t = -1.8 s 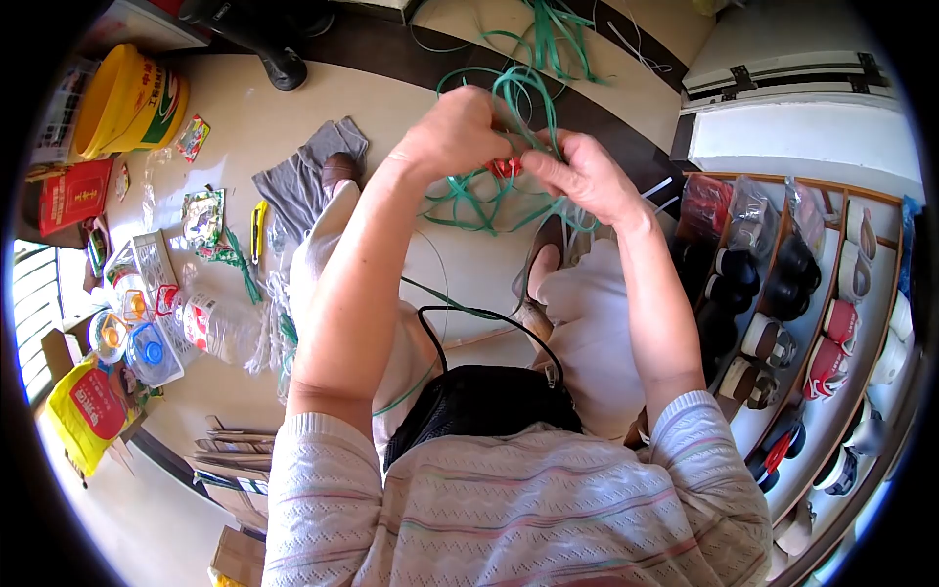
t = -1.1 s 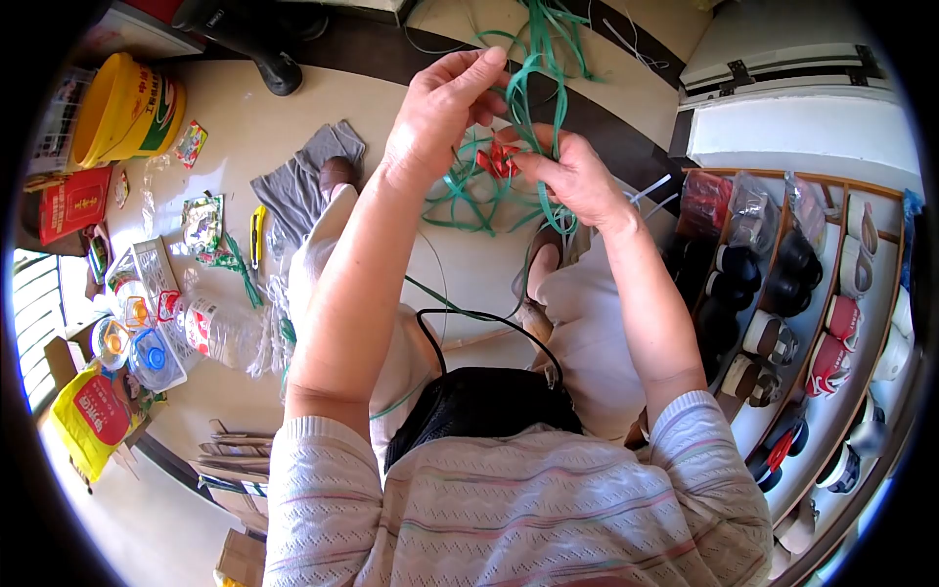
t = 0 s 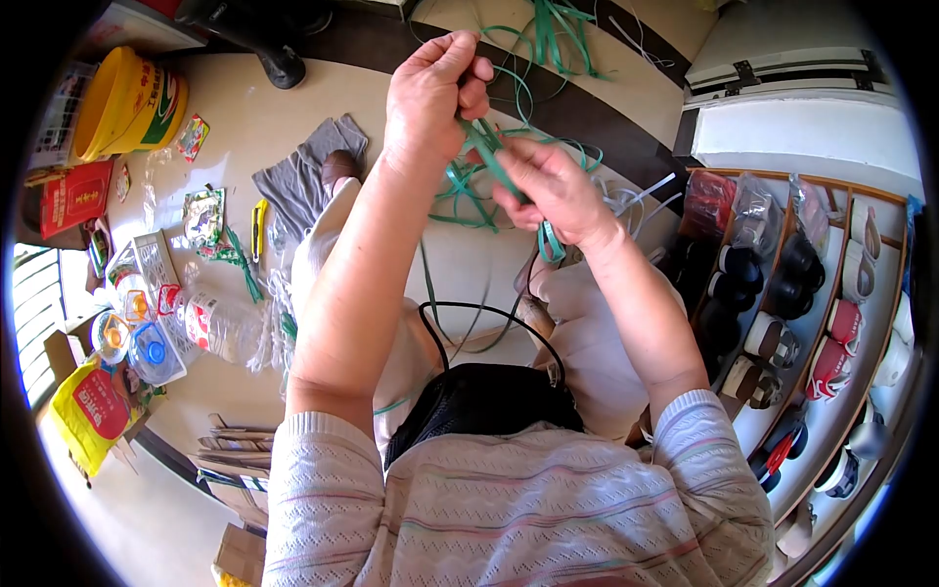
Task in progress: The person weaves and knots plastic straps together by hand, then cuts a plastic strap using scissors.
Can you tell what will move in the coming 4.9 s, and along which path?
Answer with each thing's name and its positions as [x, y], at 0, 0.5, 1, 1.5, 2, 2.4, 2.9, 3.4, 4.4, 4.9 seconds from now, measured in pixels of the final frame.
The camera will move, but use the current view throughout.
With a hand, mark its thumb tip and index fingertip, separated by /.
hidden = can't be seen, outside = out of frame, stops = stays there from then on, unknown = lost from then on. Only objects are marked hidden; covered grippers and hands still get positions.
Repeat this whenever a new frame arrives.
green plastic strap bundle: [502, 169] [603, 122] [599, 101] [558, 143] [679, 115] [744, 150] [693, 107] [556, 126] [544, 143] [578, 179]
left hand: [467, 36]/[478, 35] [585, 118]/[589, 131] [565, 192]/[568, 178] [542, 172]/[546, 157] [536, 209]/[518, 189] [531, 143]/[532, 175] [532, 136]/[530, 128] [547, 165]/[535, 136] [543, 162]/[535, 131] [396, 117]/[413, 92]
right hand: [501, 153]/[475, 165] [608, 84]/[588, 115] [580, 94]/[588, 111] [548, 126]/[541, 164] [666, 98]/[651, 106] [748, 129]/[739, 131] [676, 93]/[669, 97] [555, 140]/[562, 140] [543, 157]/[547, 157] [561, 193]/[561, 208]

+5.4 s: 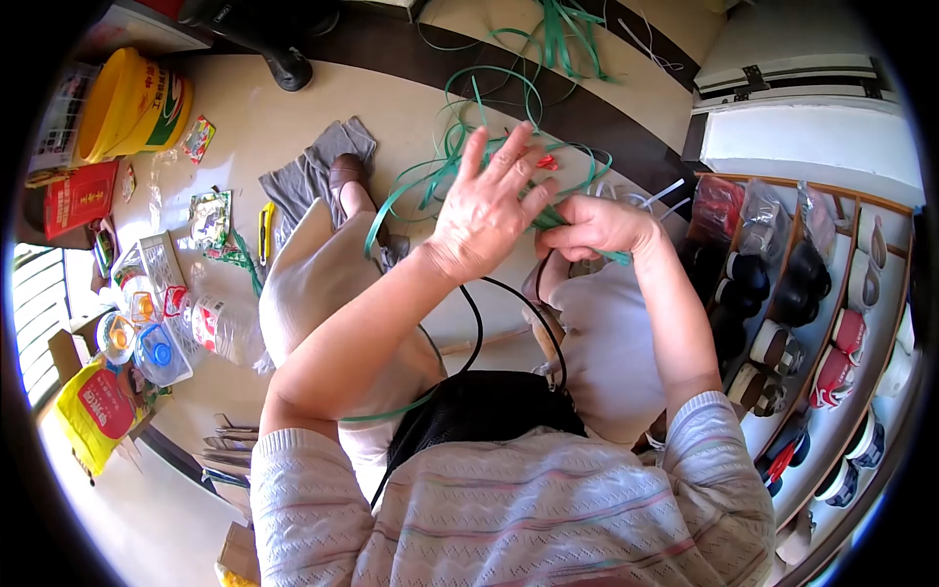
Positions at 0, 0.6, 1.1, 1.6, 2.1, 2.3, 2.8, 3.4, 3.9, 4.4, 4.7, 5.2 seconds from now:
green plastic strap bundle: [549, 219] [525, 231] [548, 181] [495, 181] [569, 162] [632, 143] [624, 140] [572, 147] [577, 192] [571, 194] [602, 154] [592, 167]
left hand: [523, 211]/[551, 180] [513, 240]/[499, 231] [524, 169]/[509, 143] [513, 90]/[505, 113] [540, 92]/[558, 114] [604, 197]/[603, 202] [609, 199]/[601, 199] [560, 169]/[539, 178] [555, 210]/[536, 213] [561, 183]/[541, 206] [520, 115]/[529, 144] [539, 225]/[538, 219]
right hand: [545, 243]/[547, 257] [529, 249]/[529, 236] [539, 192]/[544, 212] [497, 185]/[487, 174] [573, 122]/[563, 156] [655, 101]/[637, 119] [646, 100]/[619, 121] [633, 114]/[618, 117] [573, 208]/[574, 147] [583, 210]/[576, 220] [599, 153]/[598, 179] [588, 171]/[597, 179]

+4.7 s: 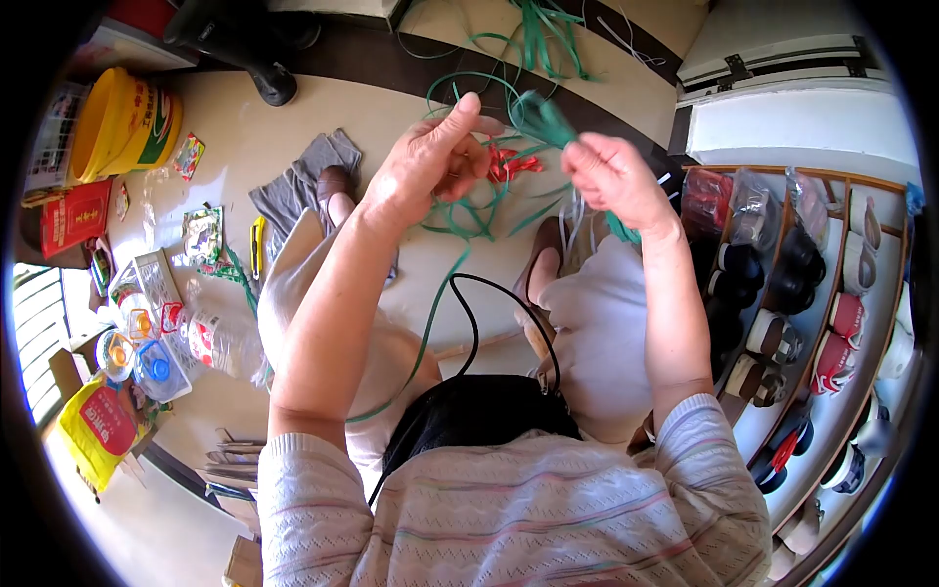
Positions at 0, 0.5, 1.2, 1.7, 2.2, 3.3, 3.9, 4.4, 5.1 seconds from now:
green plastic strap bundle: [572, 150] [568, 164] [559, 145] [583, 148] [565, 168] [536, 211] [545, 206] [581, 143] [593, 153]
left hand: [487, 116]/[500, 145] [515, 224]/[515, 219] [537, 217]/[532, 210] [530, 236]/[536, 227] [514, 220]/[520, 207] [531, 209]/[522, 201] [513, 172]/[509, 186] [536, 250]/[544, 239] [529, 222]/[521, 217]
right hand: [569, 148]/[571, 174] [565, 169]/[576, 176] [549, 142]/[564, 157] [584, 149]/[589, 174] [563, 174]/[566, 205] [530, 230]/[534, 237] [548, 232]/[558, 229] [567, 158]/[578, 181] [589, 168]/[597, 189]

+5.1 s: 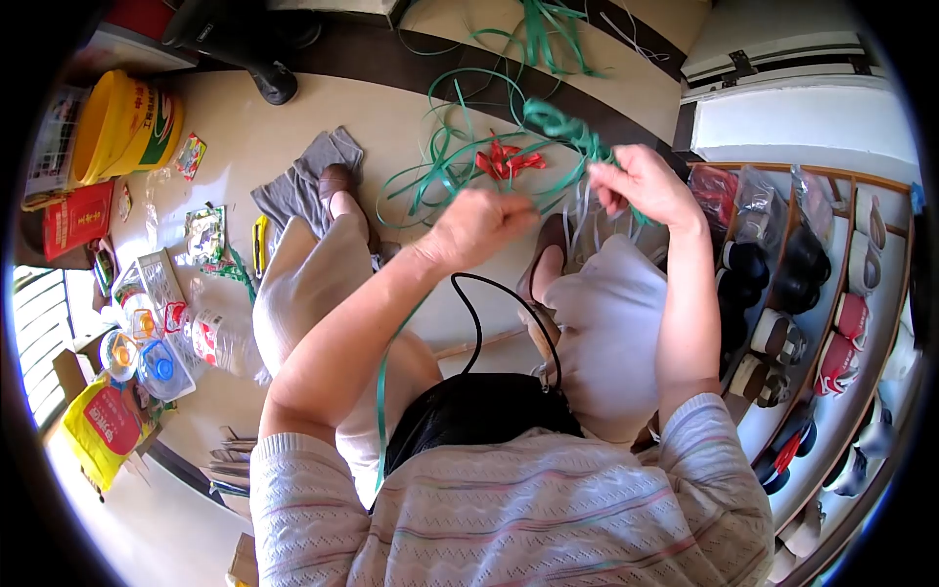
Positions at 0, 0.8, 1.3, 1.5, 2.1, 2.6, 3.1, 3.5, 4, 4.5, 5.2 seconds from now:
green plastic strap bundle: [596, 151] [544, 190] [570, 162] [562, 150] [521, 239] [567, 238] [550, 179] [584, 122] [519, 273] [529, 148] [539, 152]
left hand: [531, 221]/[523, 216] [531, 236]/[528, 227] [538, 182]/[525, 214] [543, 222]/[528, 221] [526, 207]/[517, 223] [518, 219]/[519, 229] [512, 201]/[510, 188] [524, 202]/[519, 193] [521, 228]/[505, 233] [538, 235]/[526, 224] [537, 234]/[524, 229]
right hand: [592, 166]/[600, 188] [551, 206]/[561, 204] [568, 201]/[576, 224] [553, 171]/[566, 188] [537, 258]/[550, 246] [602, 253]/[606, 256] [571, 197]/[580, 193] [598, 160]/[605, 186] [556, 279]/[571, 275] [544, 176]/[559, 181] [551, 179]/[566, 193]

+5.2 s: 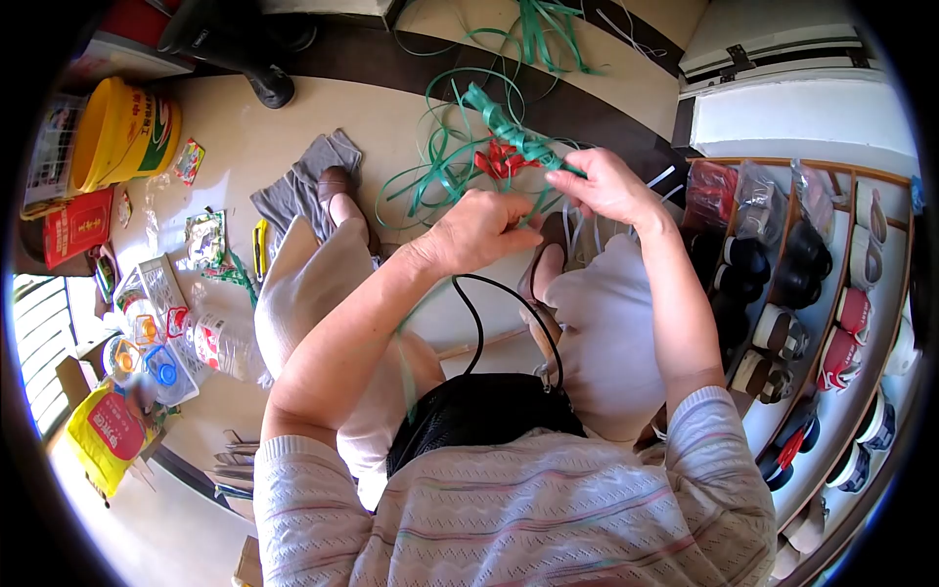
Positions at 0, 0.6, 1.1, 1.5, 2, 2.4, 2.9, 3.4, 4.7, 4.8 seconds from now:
green plastic strap bundle: [536, 151] [516, 257] [517, 177] [506, 255] [500, 267] [558, 102] [486, 271] [553, 106] [520, 127] [524, 122]
left hand: [536, 234]/[523, 229] [500, 211]/[501, 200] [491, 219]/[507, 206] [503, 214]/[522, 217] [499, 177]/[511, 193] [500, 153]/[502, 161] [505, 192]/[489, 201] [487, 126]/[490, 130] [503, 151]/[495, 169] [502, 154]/[494, 173]
right hand: [549, 178]/[564, 192] [551, 268]/[555, 272] [546, 199]/[555, 192] [530, 268]/[550, 264] [538, 280]/[551, 274] [577, 127]/[554, 150] [528, 282]/[536, 275] [579, 127]/[548, 153] [523, 157]/[510, 174] [526, 154]/[512, 170]

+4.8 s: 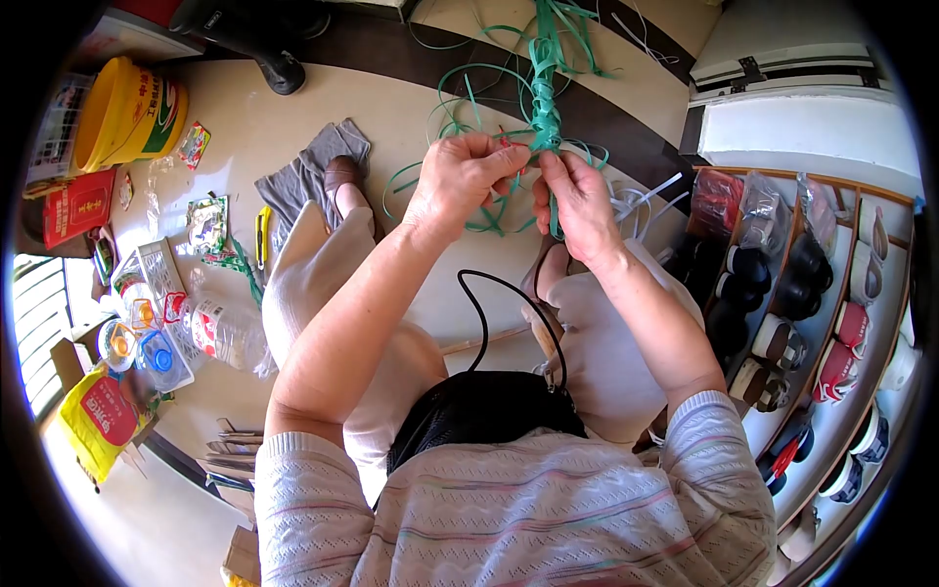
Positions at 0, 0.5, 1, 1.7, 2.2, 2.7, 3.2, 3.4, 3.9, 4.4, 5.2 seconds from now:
green plastic strap bundle: [546, 120] [540, 125] [527, 123] [536, 128] [527, 124] [526, 126] [529, 123] [529, 122] [529, 124] [529, 122] [517, 124]
left hand: [523, 151]/[513, 170] [518, 150]/[509, 170] [517, 139]/[518, 166] [521, 151]/[526, 173] [518, 146]/[527, 172] [529, 150]/[533, 175] [526, 146]/[540, 171] [518, 140]/[527, 162] [516, 145]/[513, 171] [517, 149]/[519, 169] [525, 145]/[515, 149]
right hand: [546, 152]/[530, 168] [542, 157]/[528, 169] [528, 170]/[531, 166] [538, 159]/[535, 181] [536, 163]/[544, 166] [536, 164]/[548, 166] [541, 161]/[551, 166] [536, 162]/[551, 164] [534, 166]/[552, 123] [536, 165]/[553, 117] [536, 169]/[540, 127]

